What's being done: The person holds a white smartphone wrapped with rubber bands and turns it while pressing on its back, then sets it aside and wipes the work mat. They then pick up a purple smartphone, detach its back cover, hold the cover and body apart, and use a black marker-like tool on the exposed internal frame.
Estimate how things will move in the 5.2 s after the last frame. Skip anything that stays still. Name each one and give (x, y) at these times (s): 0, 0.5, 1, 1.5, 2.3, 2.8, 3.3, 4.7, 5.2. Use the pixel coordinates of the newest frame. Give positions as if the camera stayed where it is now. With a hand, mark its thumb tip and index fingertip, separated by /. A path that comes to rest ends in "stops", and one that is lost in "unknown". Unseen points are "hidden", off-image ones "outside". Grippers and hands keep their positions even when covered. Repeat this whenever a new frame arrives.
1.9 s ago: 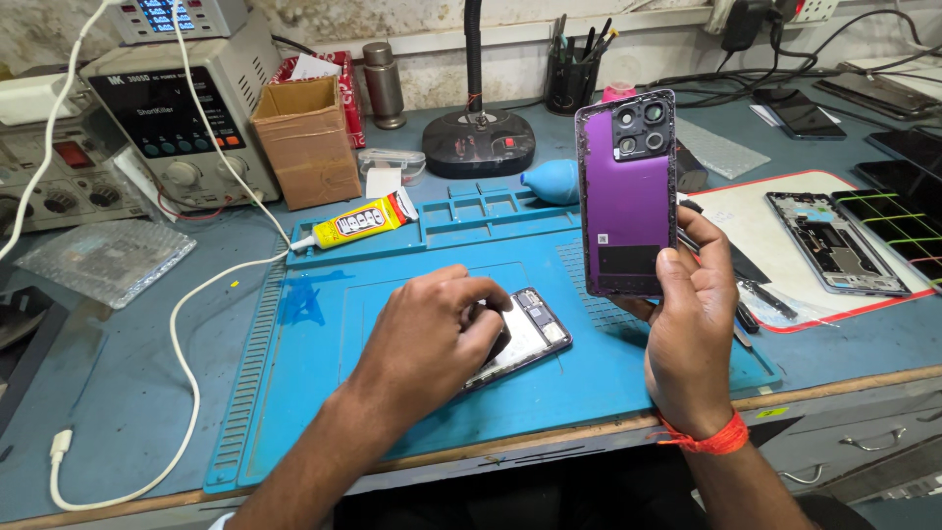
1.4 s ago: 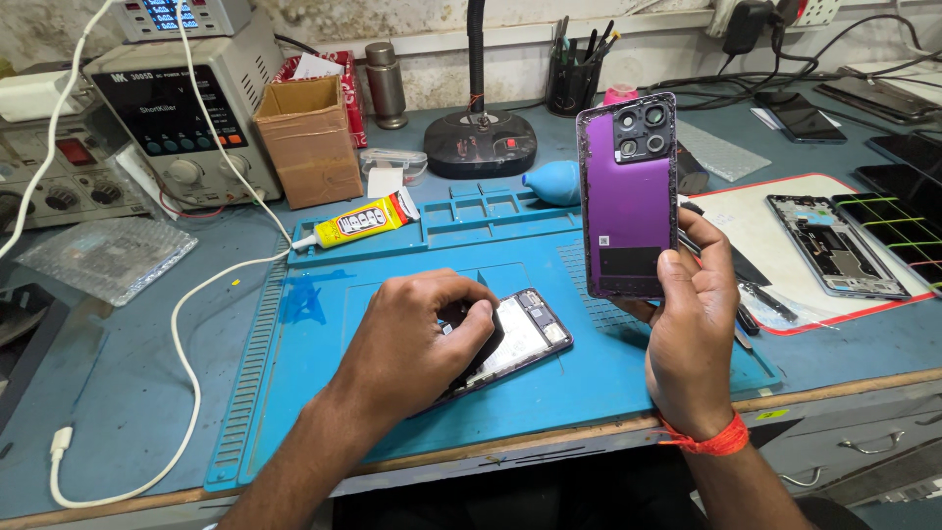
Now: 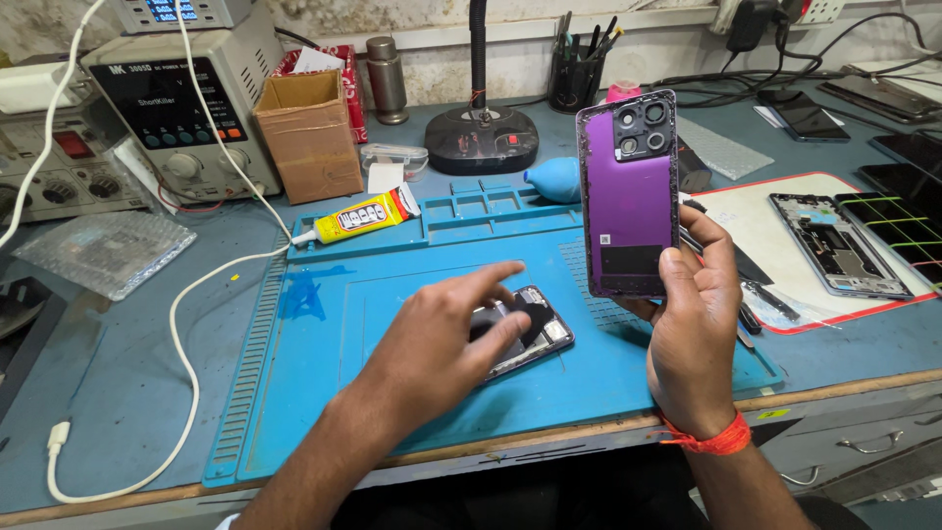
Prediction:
purple phone back cover: (629, 194) (620, 198) (588, 211) (486, 175) (431, 205) stops
left hand: (524, 324)/(521, 275) (526, 371)/(569, 344) (470, 397)/(477, 298) (441, 401)/(450, 312) (449, 401)/(436, 289) (448, 392)/(436, 262) (423, 396)/(411, 254) stops
right hand: (672, 248)/(672, 208) (666, 249)/(665, 209) (649, 216)/(636, 190) (531, 153)/(521, 143) (581, 241)/(569, 203) (581, 377)/(567, 271) (592, 373)/(570, 272) (591, 367)/(576, 262) (598, 354)/(578, 269)

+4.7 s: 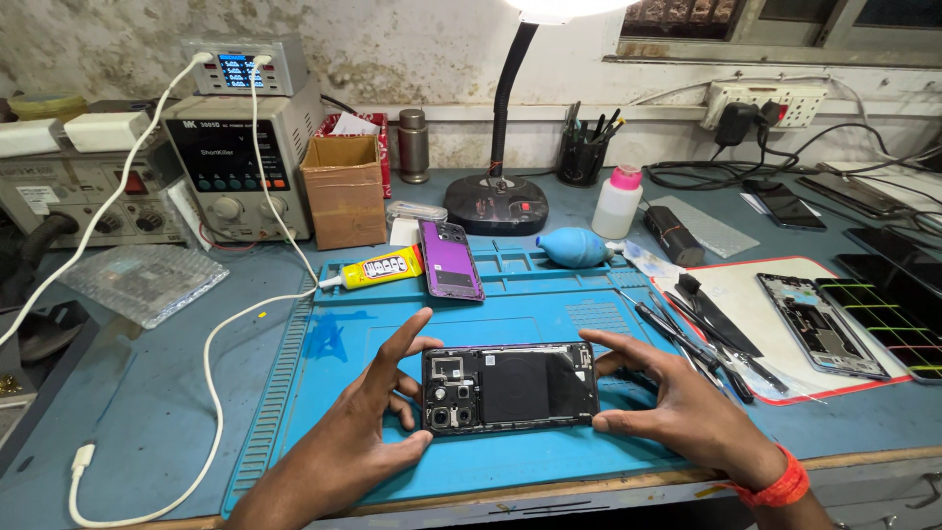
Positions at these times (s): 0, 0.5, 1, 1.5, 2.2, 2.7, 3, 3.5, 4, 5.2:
smartphone body with exposed internals: (509, 387) (509, 388) (511, 387) (512, 387) (513, 386) (510, 386) (514, 387) (522, 394) (521, 394) (530, 391)
black precision screwdriver: (659, 322) (659, 322) (659, 322) (659, 322) (659, 322) (659, 322) (660, 318) (708, 242) (708, 269) (543, 342)
left hand: (427, 444)/(427, 304) (427, 443)/(431, 307) (430, 444)/(432, 307) (433, 445)/(432, 308) (434, 443)/(436, 310) (430, 444)/(426, 312) (439, 443)/(438, 310) (446, 449)/(458, 329) (445, 448)/(461, 342) (454, 439)/(464, 344)
right hand: (592, 427)/(579, 323) (598, 414)/(581, 329) (602, 407)/(586, 336) (604, 404)/(589, 336) (605, 400)/(590, 336) (642, 353)/(641, 318) (669, 336)/(682, 322) (707, 234)/(699, 234) (701, 262)/(687, 256) (545, 357)/(541, 276)

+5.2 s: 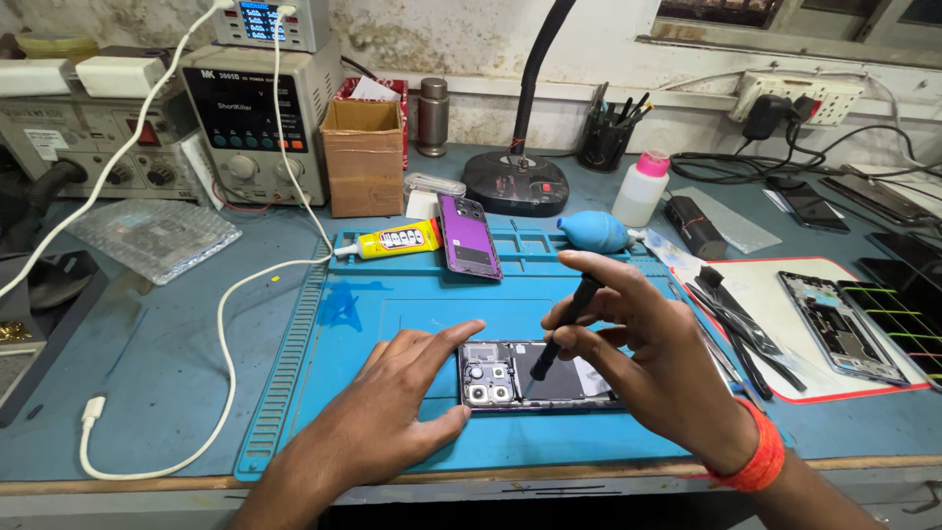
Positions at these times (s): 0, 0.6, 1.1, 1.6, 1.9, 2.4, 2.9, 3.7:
black precision screwdriver: (565, 325) (551, 321) (534, 326) stops
right hand: (563, 341)/(565, 258) (546, 336)/(546, 251) (521, 336)/(514, 264) (516, 343)/(505, 263) (521, 351)/(509, 265) (529, 350)/(507, 274) (524, 352)/(504, 274) (529, 345)/(506, 278)

